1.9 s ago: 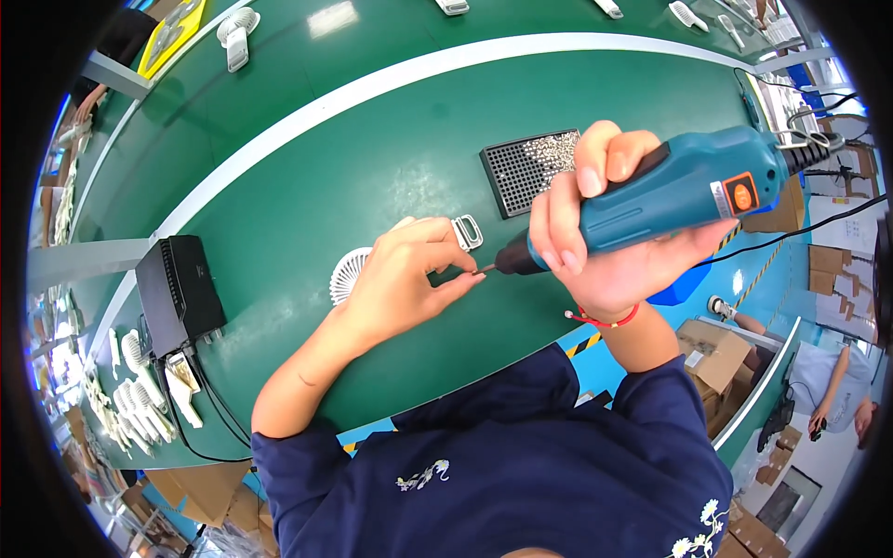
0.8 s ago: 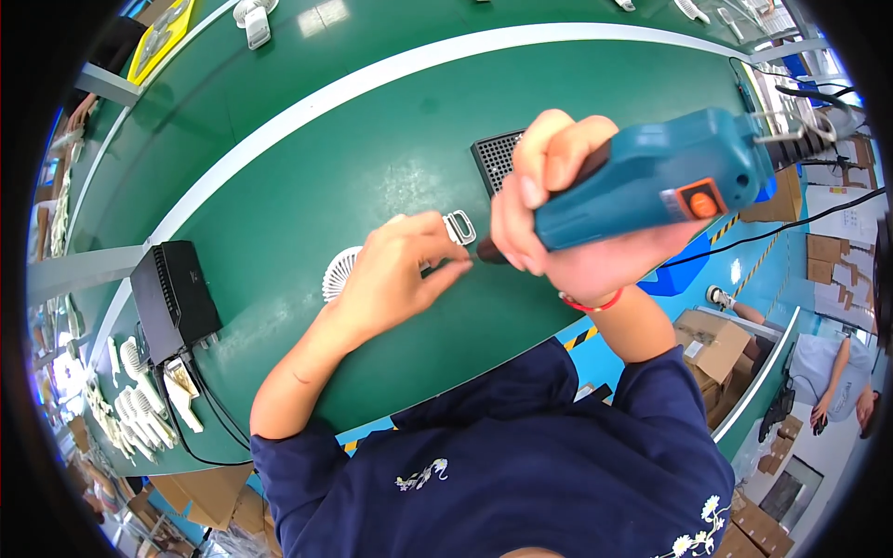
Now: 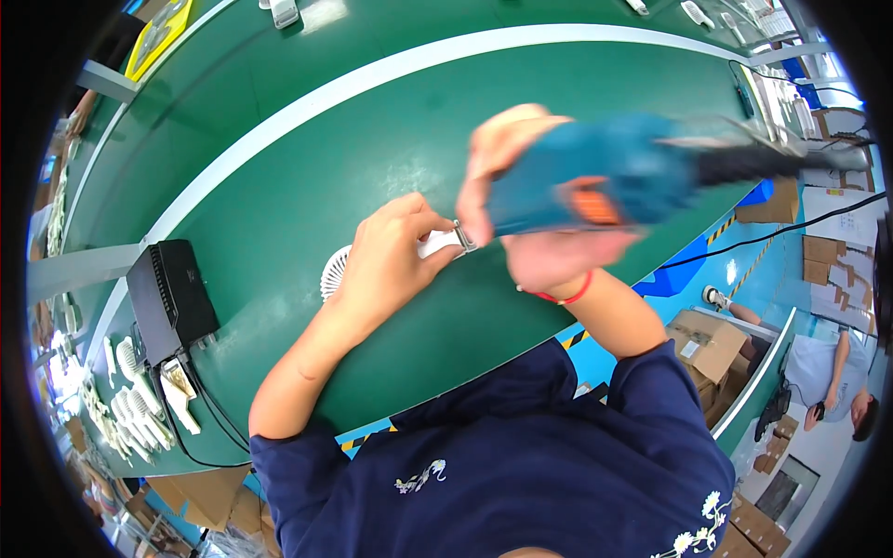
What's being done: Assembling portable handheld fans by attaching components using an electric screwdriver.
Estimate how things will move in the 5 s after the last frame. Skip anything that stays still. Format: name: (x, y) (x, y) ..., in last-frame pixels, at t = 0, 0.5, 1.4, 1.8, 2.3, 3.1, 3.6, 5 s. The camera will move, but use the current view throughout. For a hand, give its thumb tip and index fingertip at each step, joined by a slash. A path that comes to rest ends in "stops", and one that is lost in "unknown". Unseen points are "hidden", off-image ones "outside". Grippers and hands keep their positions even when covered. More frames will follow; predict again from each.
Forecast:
teal electric screwdriver: (586, 176) (673, 146) (679, 211) (670, 201) (590, 245) (666, 191) (690, 202) (669, 190)
white handheld fan: (393, 257) (405, 254) (391, 263) (398, 258) (397, 262) outside outside outside
white handheld fan: (282, 10) (282, 10) (282, 10) (282, 10) (282, 10) (282, 10) outside (383, 264)
left hand: (453, 250)/(445, 231) (454, 251)/(446, 227) (478, 274)/(467, 261) (479, 281)/(466, 269) (459, 266)/(459, 239) (322, 40)/(348, 31) outside (461, 265)/(456, 247)
right hand: (620, 219)/(524, 169) (737, 203)/(651, 106) (781, 241)/(682, 166) (765, 235)/(644, 173) (632, 301)/(493, 208) (728, 216)/(664, 165) (746, 225)/(688, 183) (762, 226)/(675, 142)

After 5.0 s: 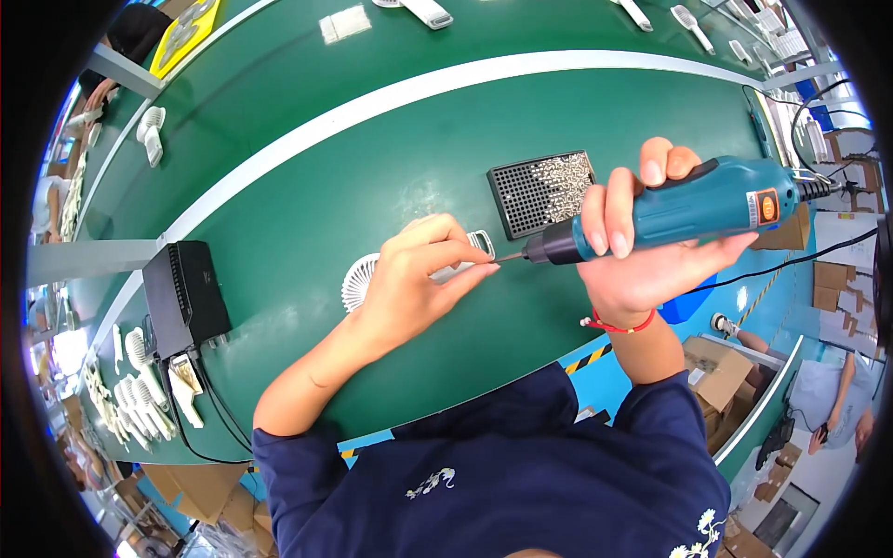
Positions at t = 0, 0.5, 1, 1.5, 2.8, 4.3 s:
teal electric screwdriver: (677, 209) (656, 206) (595, 236) (569, 218) (673, 282) (614, 258)
left hand: (485, 275)/(481, 258) (484, 278)/(478, 269) (471, 261)/(470, 236) (469, 267)/(463, 246) (486, 300)/(483, 290) (469, 277)/(477, 261)
right hand: (762, 243)/(682, 166) (747, 227)/(641, 174) (692, 261)/(518, 187) (650, 269)/(492, 196) (759, 319)/(673, 255) (676, 332)/(530, 208)

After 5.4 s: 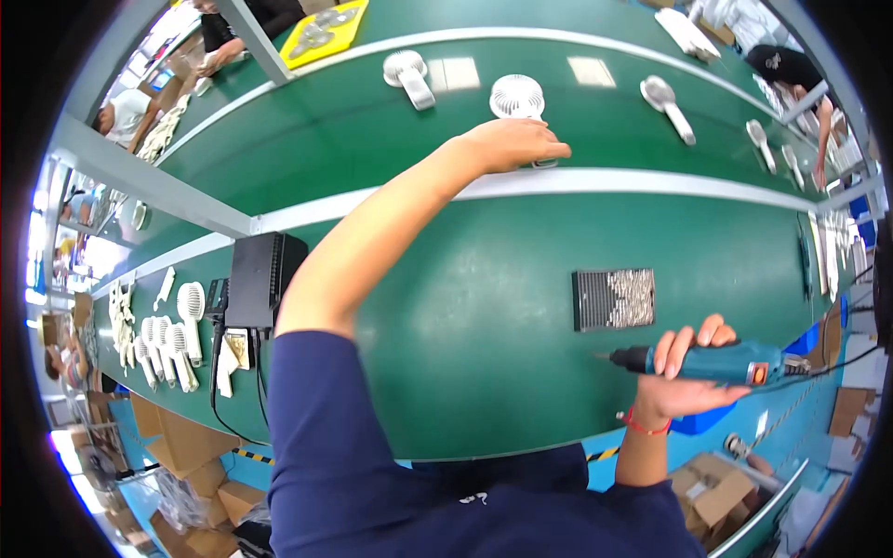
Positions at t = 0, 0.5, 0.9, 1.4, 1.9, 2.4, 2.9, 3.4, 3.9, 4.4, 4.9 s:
teal electric screwdriver: (709, 363) (721, 333) (709, 300) (730, 323) (712, 279) (731, 310) (699, 338) (666, 306) (621, 262) (720, 264) (734, 288)
white handheld fan: (525, 119) (596, 129) stops
white handheld fan: (409, 77) (417, 76) (497, 262) (524, 313) (511, 319) (531, 319) (514, 325) (510, 322) (509, 320) (511, 318) (519, 314)
left hand: (531, 155)/(560, 155) (398, 93)/(423, 85) (497, 282)/(523, 232) (557, 333)/(564, 301) (540, 328)/(543, 304) (566, 330)/(574, 302) (554, 358)/(551, 344) (537, 334)/(544, 307) (537, 327)/(541, 301) (533, 330)/(539, 306) (547, 325)/(553, 296)
right hand: (751, 389)/(717, 337) (763, 373)/(729, 310) (744, 350)/(708, 272) (786, 369)/(753, 289) (751, 323)/(706, 247) (790, 347)/(748, 279) (755, 365)/(688, 315) (705, 378)/(621, 276) (671, 302)/(563, 254) (765, 307)/(713, 234) (789, 328)/(742, 255)

